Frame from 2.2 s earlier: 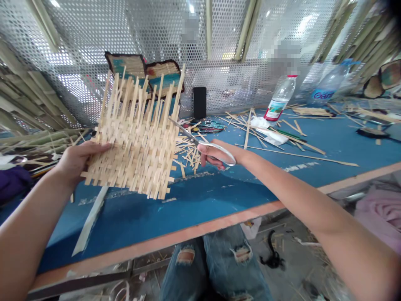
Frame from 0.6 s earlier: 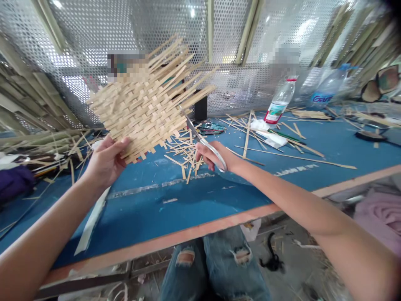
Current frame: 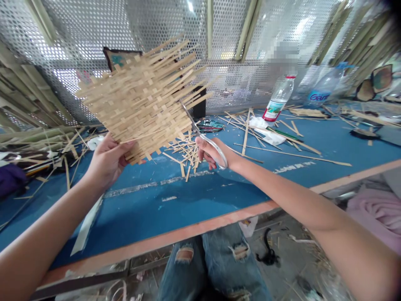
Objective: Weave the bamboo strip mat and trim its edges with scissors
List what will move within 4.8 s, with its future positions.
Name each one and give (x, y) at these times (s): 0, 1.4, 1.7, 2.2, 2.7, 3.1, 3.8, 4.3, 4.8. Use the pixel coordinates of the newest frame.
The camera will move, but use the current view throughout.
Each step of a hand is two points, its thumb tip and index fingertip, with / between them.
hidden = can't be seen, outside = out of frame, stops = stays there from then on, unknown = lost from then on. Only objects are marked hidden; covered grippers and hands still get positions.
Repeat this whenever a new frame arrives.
woven bamboo strip mat: (137, 109) (153, 122) (152, 121) (159, 129) (159, 130) (164, 131) (169, 136) (174, 141) (176, 146)
white-handled scissors: (199, 134) (201, 132) (202, 130) (203, 130) (203, 130) (205, 128) (207, 125) (208, 122) (210, 121)
left hand: (139, 143)/(133, 131) (152, 150)/(148, 138) (151, 150)/(146, 138) (157, 154)/(151, 143) (157, 156)/(151, 145) (159, 157)/(157, 146) (163, 162)/(160, 151) (169, 168)/(165, 156) (165, 169)/(166, 157)
right hand: (194, 138)/(201, 161) (199, 131)/(199, 158) (197, 133)/(204, 158) (201, 128)/(202, 155) (199, 130)/(207, 156) (201, 129)/(199, 150) (204, 125)/(199, 150) (205, 123)/(199, 146) (210, 119)/(198, 148)

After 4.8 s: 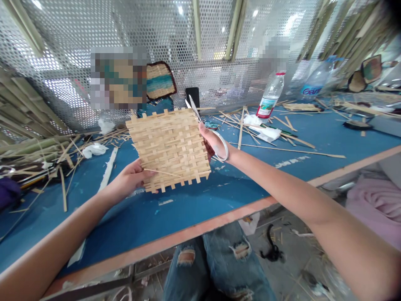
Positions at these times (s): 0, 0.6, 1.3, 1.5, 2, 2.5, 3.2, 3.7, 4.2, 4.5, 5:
woven bamboo strip mat: (170, 149) (150, 139) (156, 138) (156, 138) (161, 141) (163, 144) (162, 145) (160, 146) (158, 154) (154, 156) (151, 164)
white-handled scissors: (202, 123) (204, 122) (195, 133) (195, 132) (197, 130) (197, 130) (198, 131) (194, 132) (195, 134) (194, 136) (194, 138)
left hand: (160, 174)/(160, 161) (135, 160)/(134, 150) (145, 161)/(143, 148) (146, 160)/(143, 147) (150, 163)/(149, 150) (151, 165)/(151, 152) (149, 165)/(149, 153) (146, 164)/(147, 153) (138, 166)/(143, 153) (133, 167)/(141, 153) (127, 169)/(137, 158)
right hand: (201, 121)/(192, 149) (200, 115)/(192, 143) (194, 130)/(197, 157) (193, 131)/(199, 157) (196, 126)/(200, 153) (198, 125)/(199, 153) (202, 125)/(198, 153) (195, 130)/(202, 156) (199, 131)/(200, 158) (196, 135)/(203, 160) (194, 138)/(203, 161)

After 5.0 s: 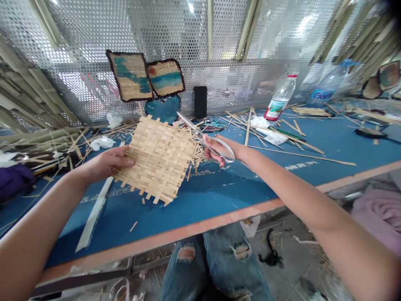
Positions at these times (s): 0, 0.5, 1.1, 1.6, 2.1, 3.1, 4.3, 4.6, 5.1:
woven bamboo strip mat: (157, 159) (151, 157) (154, 165) (158, 183) (160, 161) (163, 122) (155, 126) (156, 127) (147, 130)
white-handled scissors: (202, 135) (200, 142) (197, 146) (195, 134) (199, 131) (207, 125) (205, 129) (203, 131) (201, 136)
left hand: (134, 162)/(144, 153) (128, 160)/(136, 152) (130, 163)/(140, 154) (134, 162)/(145, 148) (128, 131)/(149, 144) (147, 147)/(131, 148) (133, 146)/(134, 143) (134, 146)/(135, 143) (122, 146)/(125, 143)
right hand: (202, 135)/(209, 160) (203, 139)/(206, 164) (194, 145)/(207, 167) (186, 155)/(195, 155) unknown

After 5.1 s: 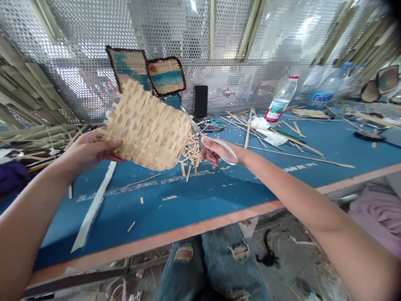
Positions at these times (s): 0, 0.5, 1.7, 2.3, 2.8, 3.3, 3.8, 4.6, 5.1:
woven bamboo strip mat: (147, 129) (151, 116) (141, 127) (144, 131) (147, 133) (145, 132) (150, 135) (157, 141) (162, 144)
left hand: (121, 144)/(124, 141) (113, 122)/(125, 138) (149, 149)/(144, 133) (149, 150)/(147, 136) (152, 153)/(149, 135) (153, 153)/(151, 136) (157, 156)/(155, 146) (161, 160)/(161, 149) (163, 162)/(165, 152)
right hand: (201, 136)/(203, 160) (198, 133)/(200, 155) (197, 141)/(201, 161) (198, 138)/(200, 162) (201, 144)/(201, 159) (192, 142)/(201, 160) (199, 137)/(203, 159) (197, 139)/(206, 161) (197, 136)/(197, 156)

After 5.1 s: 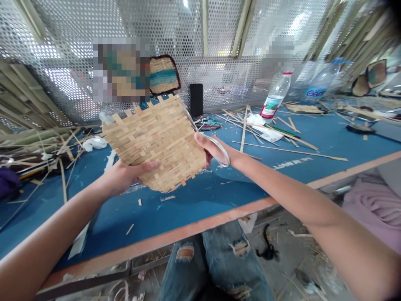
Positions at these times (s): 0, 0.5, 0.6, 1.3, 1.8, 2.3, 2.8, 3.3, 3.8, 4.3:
woven bamboo strip mat: (158, 145) (157, 153) (155, 152) (155, 154) (150, 159) (149, 160) (150, 166) (144, 171) (149, 172) (122, 140)
white-handled scissors: (197, 131) (196, 133) (195, 132) (195, 133) (193, 138) (192, 140) (193, 145) (213, 116) (201, 126) (194, 134)
left hand: (159, 163)/(161, 153) (153, 168)/(158, 154) (152, 168)/(157, 154) (145, 150)/(144, 145) (138, 152)/(142, 149) (138, 155)/(140, 151) (136, 157)/(138, 157) (135, 158)/(136, 158) (139, 161)/(141, 159) (110, 138)/(110, 139)
right hand: (193, 135)/(194, 155) (196, 134)/(200, 159) (195, 135)/(200, 159) (194, 135)/(197, 161) (195, 139)/(194, 161) (192, 141)/(199, 165) (195, 145)/(201, 170) (197, 133)/(200, 137) (188, 152)/(192, 149) (193, 138)/(195, 156)

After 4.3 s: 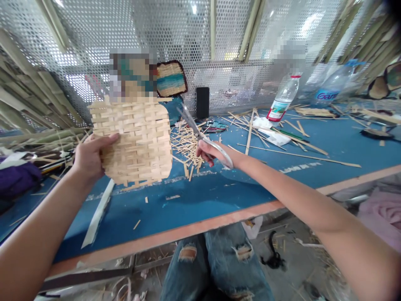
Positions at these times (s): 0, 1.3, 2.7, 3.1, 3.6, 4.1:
woven bamboo strip mat: (133, 140) (148, 162) (154, 121) (158, 123) (157, 124) (162, 129)
white-handled scissors: (200, 136) (196, 148) (204, 134) stops
left hand: (123, 138)/(122, 139) (138, 152)/(140, 150) (153, 146)/(152, 145) (155, 148)/(153, 149) (150, 146)/(152, 150) (151, 149)/(152, 149)
right hand: (199, 140)/(200, 158) (196, 151)/(201, 173) (202, 134)/(201, 160) (204, 129)/(201, 157) (202, 134)/(206, 159) (205, 131)/(203, 158)

